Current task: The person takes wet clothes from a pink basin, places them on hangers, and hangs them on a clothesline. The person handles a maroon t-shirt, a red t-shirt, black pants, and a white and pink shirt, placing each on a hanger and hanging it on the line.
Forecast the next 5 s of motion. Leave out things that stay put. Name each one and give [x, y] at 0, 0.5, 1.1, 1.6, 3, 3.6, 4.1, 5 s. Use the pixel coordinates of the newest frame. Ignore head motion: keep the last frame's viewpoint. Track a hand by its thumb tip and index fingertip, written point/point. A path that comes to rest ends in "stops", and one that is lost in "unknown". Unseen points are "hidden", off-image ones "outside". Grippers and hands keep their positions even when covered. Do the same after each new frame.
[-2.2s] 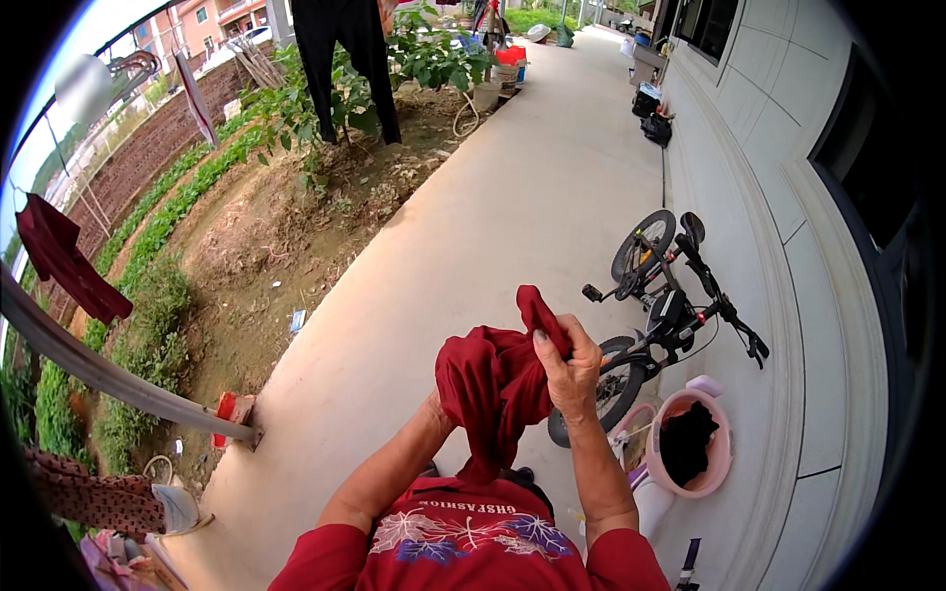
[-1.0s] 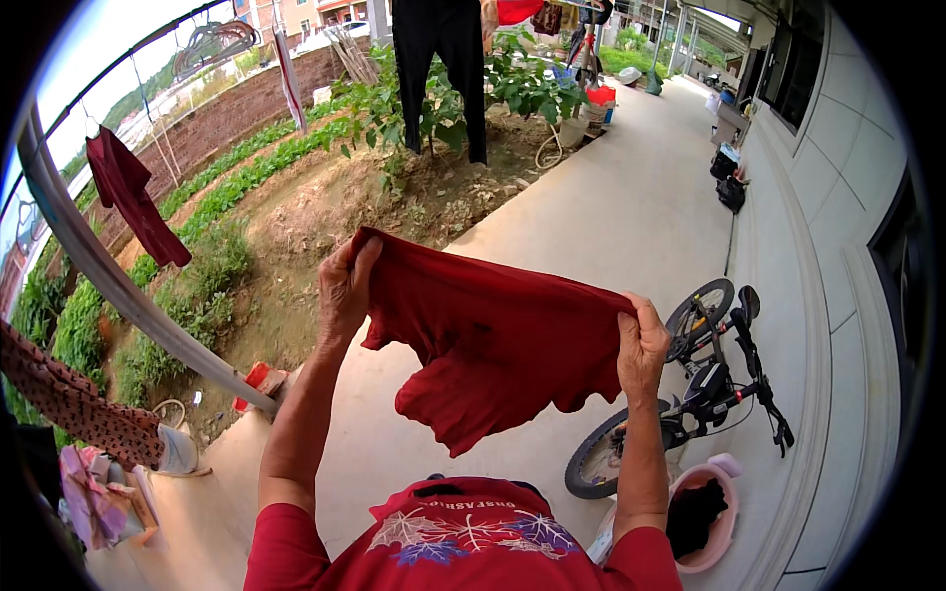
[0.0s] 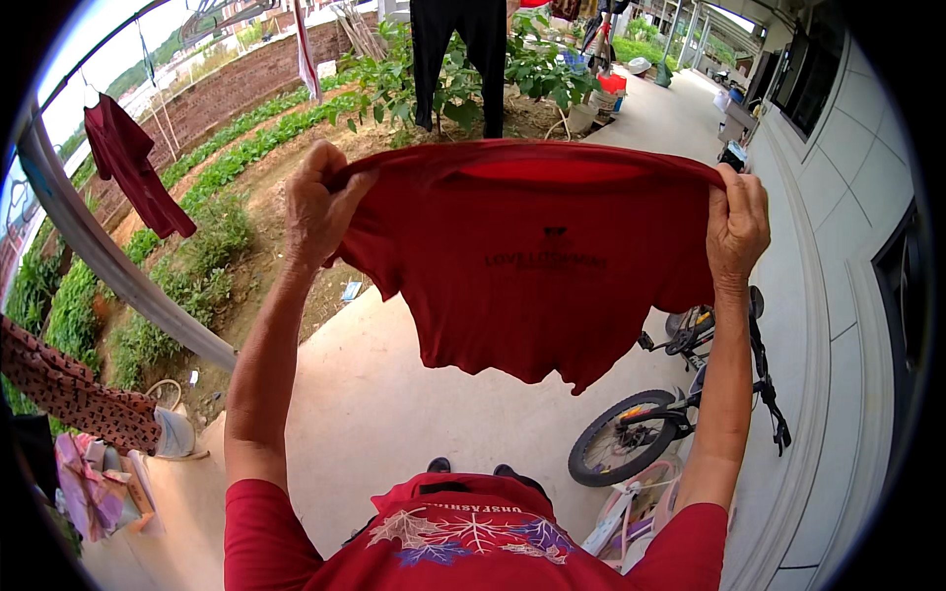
red t-shirt with dark chest lettering: [532, 259] [479, 366] [438, 341] [402, 336] [265, 225] [219, 288] [213, 280] [221, 248]
purple hanger: hidden hidden hidden hidden hidden [202, 21] [191, 14] [238, 140]
left hand: [348, 180]/[334, 192] [398, 338]/[387, 347] [314, 286]/[323, 283] [325, 311]/[324, 322] [225, 250]/[230, 243] [217, 265]/[230, 261] [205, 280]/[218, 277] [208, 239]/[221, 236]
right hand: [720, 193]/[722, 176] [555, 340]/[552, 337] [579, 297]/[565, 288] [490, 287]/[483, 283] [310, 167]/[308, 169] [216, 16]/outside [202, 15]/[210, 11] [264, 150]/[254, 153]

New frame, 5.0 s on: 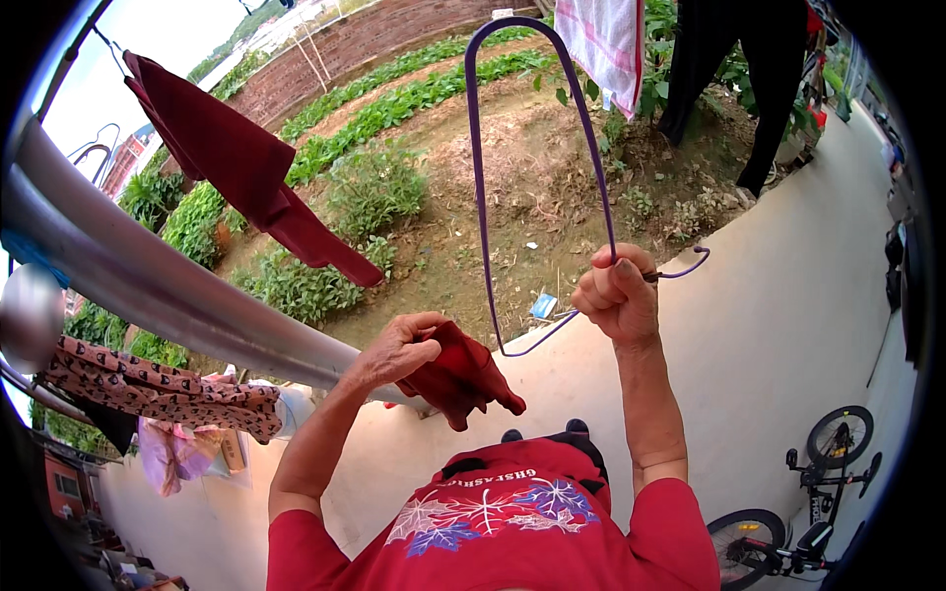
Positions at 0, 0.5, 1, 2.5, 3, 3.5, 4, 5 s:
red t-shirt with dark chest lettering: [458, 372] [493, 373] [489, 412] [559, 353] [533, 297] [481, 295] [519, 350] [560, 287]
purple hanger: [544, 199] [477, 380] [520, 367] [536, 251] [513, 210] [471, 188] [538, 277] [719, 128]
left hand: [431, 350]/[453, 339] [444, 364]/[465, 348] [423, 369]/[441, 357] [458, 305]/[456, 288] [405, 264]/[402, 247] [367, 248]/[360, 232] [439, 321]/[436, 309] [420, 283]/[423, 250]
right hand: [621, 266]/[593, 260] [514, 353]/[504, 349] [565, 368]/[561, 361] [539, 289]/[534, 264] [648, 226]/[645, 222] [636, 227]/[625, 206] [655, 320]/[643, 286] [781, 170]/[776, 165]

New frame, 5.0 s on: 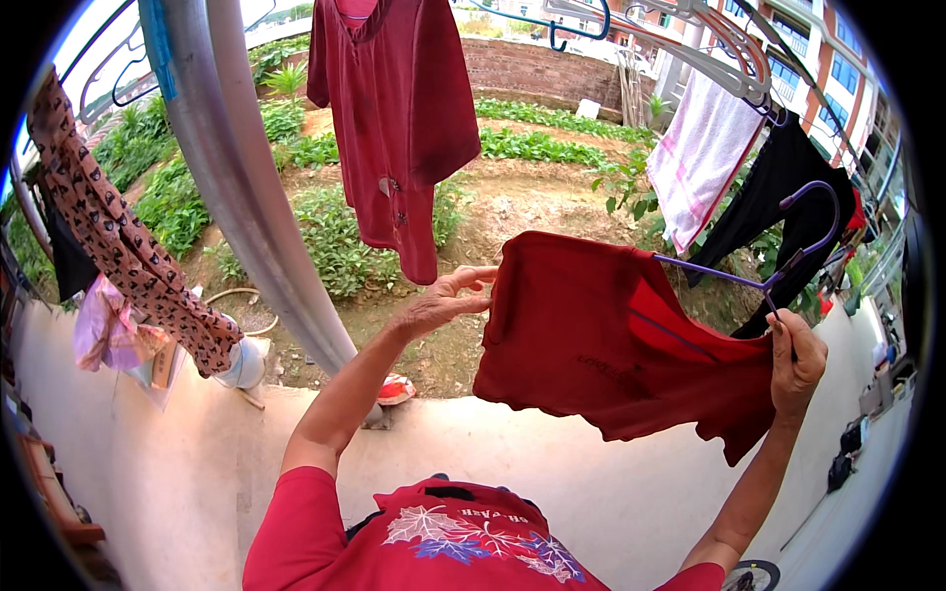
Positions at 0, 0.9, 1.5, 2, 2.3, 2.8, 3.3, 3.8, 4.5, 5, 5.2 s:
red t-shirt with dark chest lettering: [613, 347] [526, 389] [190, 553] [34, 404] [42, 317] [79, 212] [113, 160] [98, 172] hidden hidden hidden
purple hanger: [754, 284] [695, 285] [322, 347] [64, 262] [54, 192] [77, 76] [114, 35] [98, 69] hidden hidden hidden
left hand: [493, 302]/[501, 279] [333, 310]/[326, 307] [207, 370]/[185, 364] [202, 484]/[180, 457] [186, 406]/[157, 370] [126, 278]/[127, 273] [130, 226]/[132, 221] [141, 245]/[140, 240] [334, 580]/[343, 574] outside outside
right hand: [780, 319]/[778, 315] [731, 334]/[727, 332] [394, 424]/[397, 431] [77, 287]/[84, 299] [60, 204]/[62, 216] [79, 88]/[78, 98] [118, 43]/[112, 54] [98, 87]/[107, 89] outside unknown

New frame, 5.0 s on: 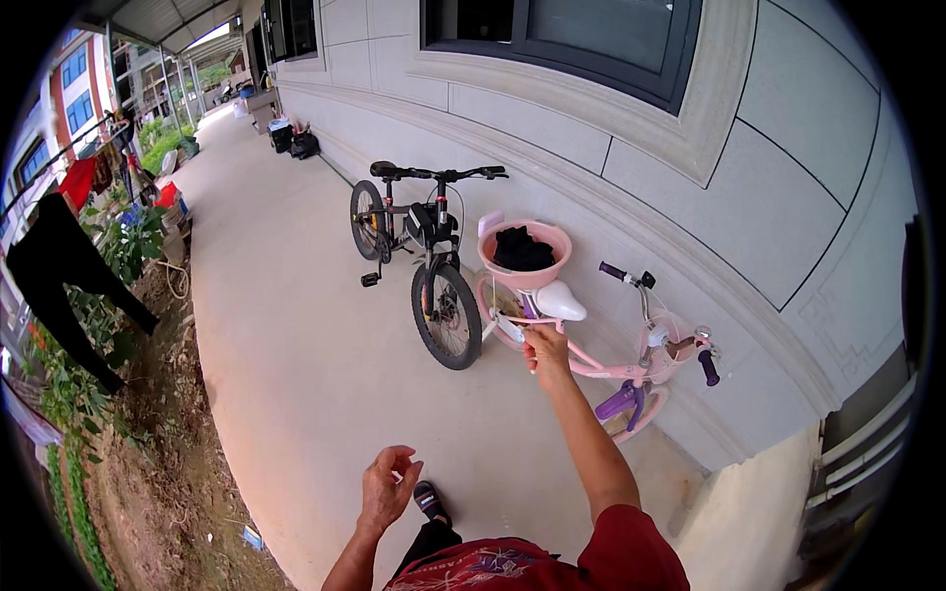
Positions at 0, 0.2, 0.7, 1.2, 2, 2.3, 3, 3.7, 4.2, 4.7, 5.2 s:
black shorts: [522, 248] [522, 248] [522, 248] [521, 243] [493, 169] [429, 203] [353, 256] [285, 291] [296, 310] [332, 363] [281, 359]
left hand: [419, 466]/[410, 455] [420, 394]/[416, 386] [451, 313]/[447, 308] [480, 287]/[477, 282] [498, 203]/[466, 177] [411, 185]/[402, 193] [313, 279]/[297, 291] [239, 304]/[247, 324] [241, 379]/[234, 377] [257, 411]/[261, 402] [234, 415]/[235, 411]
right hand: [523, 331]/[524, 333] [515, 288]/[516, 288] [501, 275]/[508, 265] [513, 265]/[516, 256] [515, 160]/[497, 157] [456, 218]/[452, 224] [385, 214]/[378, 222] [317, 245]/[311, 252] [315, 230]/[293, 227] [319, 307]/[306, 311] [309, 284]/[299, 294]

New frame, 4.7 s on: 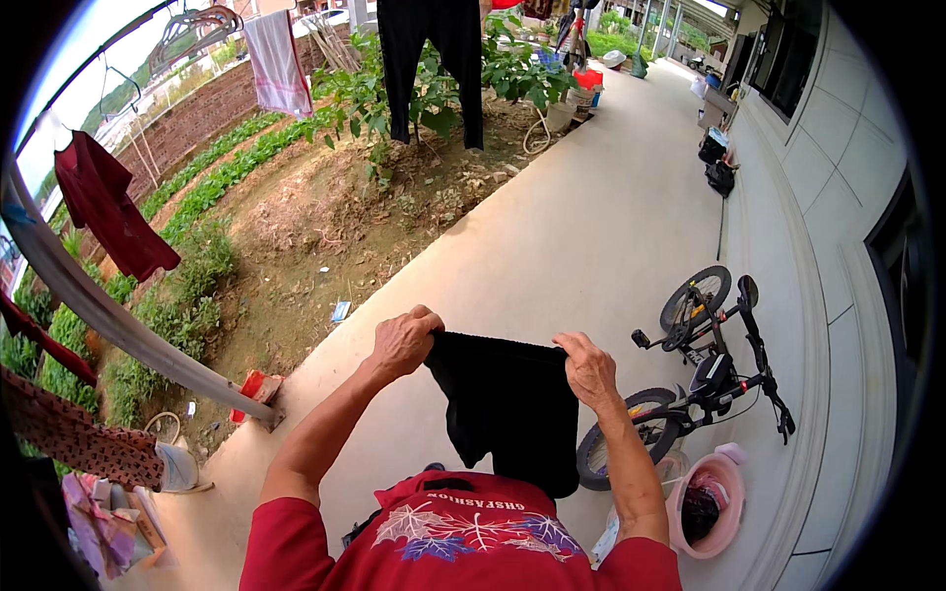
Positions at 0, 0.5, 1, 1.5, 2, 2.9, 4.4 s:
black shorts: [507, 406] [487, 349] [474, 350] [385, 394] [348, 349] [281, 303] [235, 213]
left hand: [426, 335]/[439, 333] [408, 312]/[416, 308] [411, 264]/[426, 267] [324, 378]/[338, 364] [301, 358]/[283, 352] [229, 333]/[217, 345] [219, 229]/[210, 240]
right hand: [571, 354]/[560, 341] [589, 334]/[573, 326] [582, 334]/[566, 304] [488, 381]/[491, 358] [413, 302]/[416, 280] [357, 235]/[357, 225] [257, 161]/[249, 149]

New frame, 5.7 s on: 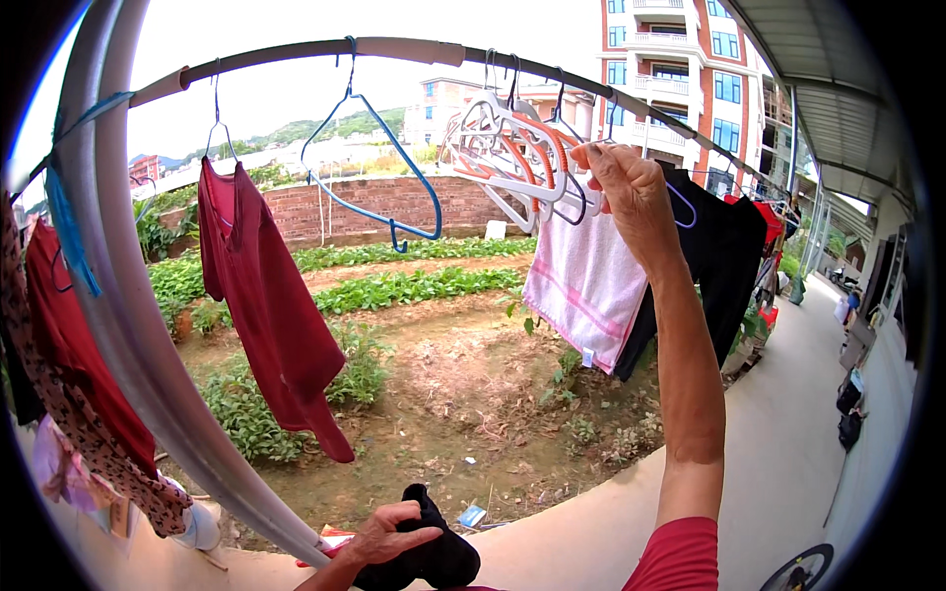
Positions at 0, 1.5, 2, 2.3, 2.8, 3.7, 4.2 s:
black shorts: [429, 550] [415, 553] [374, 560] [356, 560] [366, 576] [430, 551] [469, 582]
blue hanger: [370, 170] [365, 172] [348, 123] [371, 189] [470, 439] [604, 410] [567, 429]
left hand: [439, 535]/[411, 531] [439, 540]/[419, 538] [404, 544]/[393, 541] [379, 537]/[366, 533] [400, 551]/[384, 545] [414, 568]/[398, 555] [431, 588]/[416, 572]
right hand: [584, 160]/[575, 152] [411, 157]/[423, 153] [408, 105]/[406, 108] [488, 221]/[480, 203] [538, 431]/[533, 424] [665, 437]/[647, 440] [626, 432]/[606, 443]

